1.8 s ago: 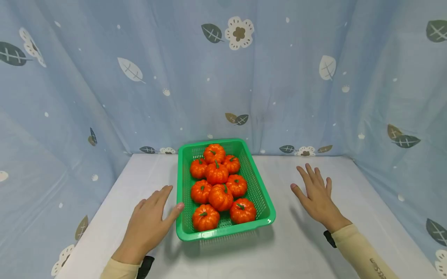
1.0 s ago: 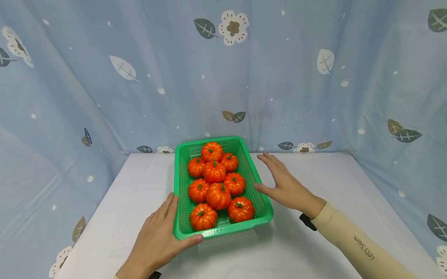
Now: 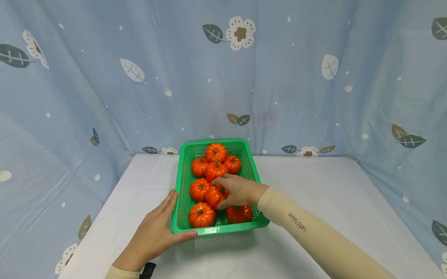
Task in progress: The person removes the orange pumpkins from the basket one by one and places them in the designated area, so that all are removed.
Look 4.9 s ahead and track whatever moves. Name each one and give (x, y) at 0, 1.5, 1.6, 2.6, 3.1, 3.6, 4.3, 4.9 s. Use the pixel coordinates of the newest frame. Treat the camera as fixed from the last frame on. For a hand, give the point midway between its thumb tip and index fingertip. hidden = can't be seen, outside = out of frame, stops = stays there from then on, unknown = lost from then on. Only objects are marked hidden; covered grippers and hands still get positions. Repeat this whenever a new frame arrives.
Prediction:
small orange pumpkin: (217, 196) (218, 189) (220, 185) (270, 160) (270, 167) (270, 170) stops
left hand: (182, 213) (175, 208) stops
right hand: (212, 198) (211, 192) (214, 187) (267, 161) (268, 167) (267, 170) (258, 164) (227, 197)

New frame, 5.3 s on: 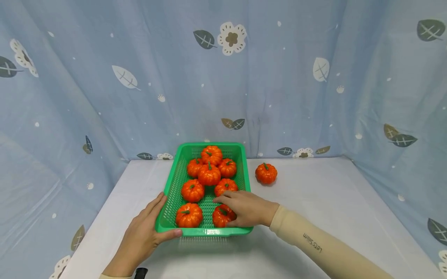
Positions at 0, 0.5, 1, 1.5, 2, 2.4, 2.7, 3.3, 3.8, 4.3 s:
small orange pumpkin: (224, 216) (224, 216) (223, 215) (222, 214) (223, 196) (240, 173) (256, 168) (281, 162) (287, 166) (290, 171)
right hand: (217, 217) (216, 217) (216, 217) (215, 215) (218, 198) (237, 176) (252, 170) (278, 164) (284, 167) (289, 171)

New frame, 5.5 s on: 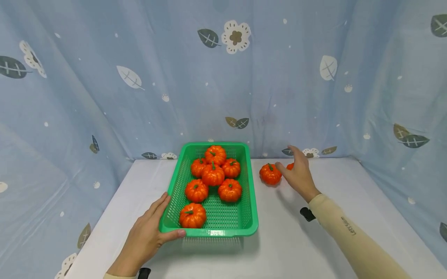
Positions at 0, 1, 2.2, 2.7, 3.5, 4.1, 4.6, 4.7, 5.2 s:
small orange pumpkin: (213, 175) (213, 175) (211, 174) (209, 170) (218, 159) (276, 157) (309, 165) (312, 166) (321, 170)
right hand: (283, 155) (210, 155) (208, 172) (206, 169) (219, 158) (278, 158) (312, 165) (315, 166) (324, 169)

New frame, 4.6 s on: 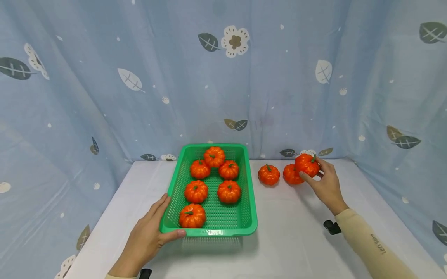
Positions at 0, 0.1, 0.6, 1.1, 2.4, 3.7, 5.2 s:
small orange pumpkin: (307, 165) (309, 166) (318, 170) (318, 174) (316, 178) stops
right hand: (309, 166) (312, 167) (320, 170) (321, 175) (319, 166) (213, 145) (213, 157)

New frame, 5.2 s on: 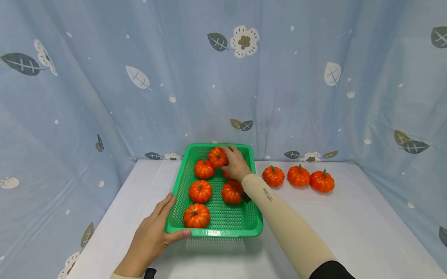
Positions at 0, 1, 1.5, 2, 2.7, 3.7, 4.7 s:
small orange pumpkin: (219, 157) (218, 156) (215, 153) (228, 149) (282, 158) (346, 173) (349, 183)
right hand: (218, 157) (216, 156) (213, 152) (227, 148) (284, 159) (350, 172) (357, 184)

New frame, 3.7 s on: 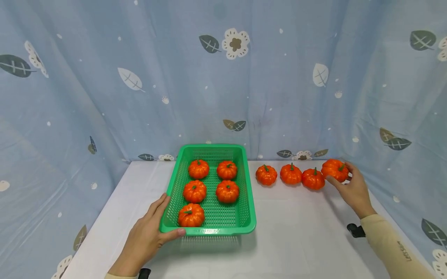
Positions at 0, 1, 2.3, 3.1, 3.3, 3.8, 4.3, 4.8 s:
small orange pumpkin: (335, 170) (338, 180) stops
small orange pumpkin: (227, 192) (227, 192) (227, 192) (227, 192) (227, 192) (227, 191) (226, 192) (221, 185)
right hand: (338, 169) (346, 181) (264, 181) (223, 183) (220, 185) (218, 189) (220, 195) (215, 187)

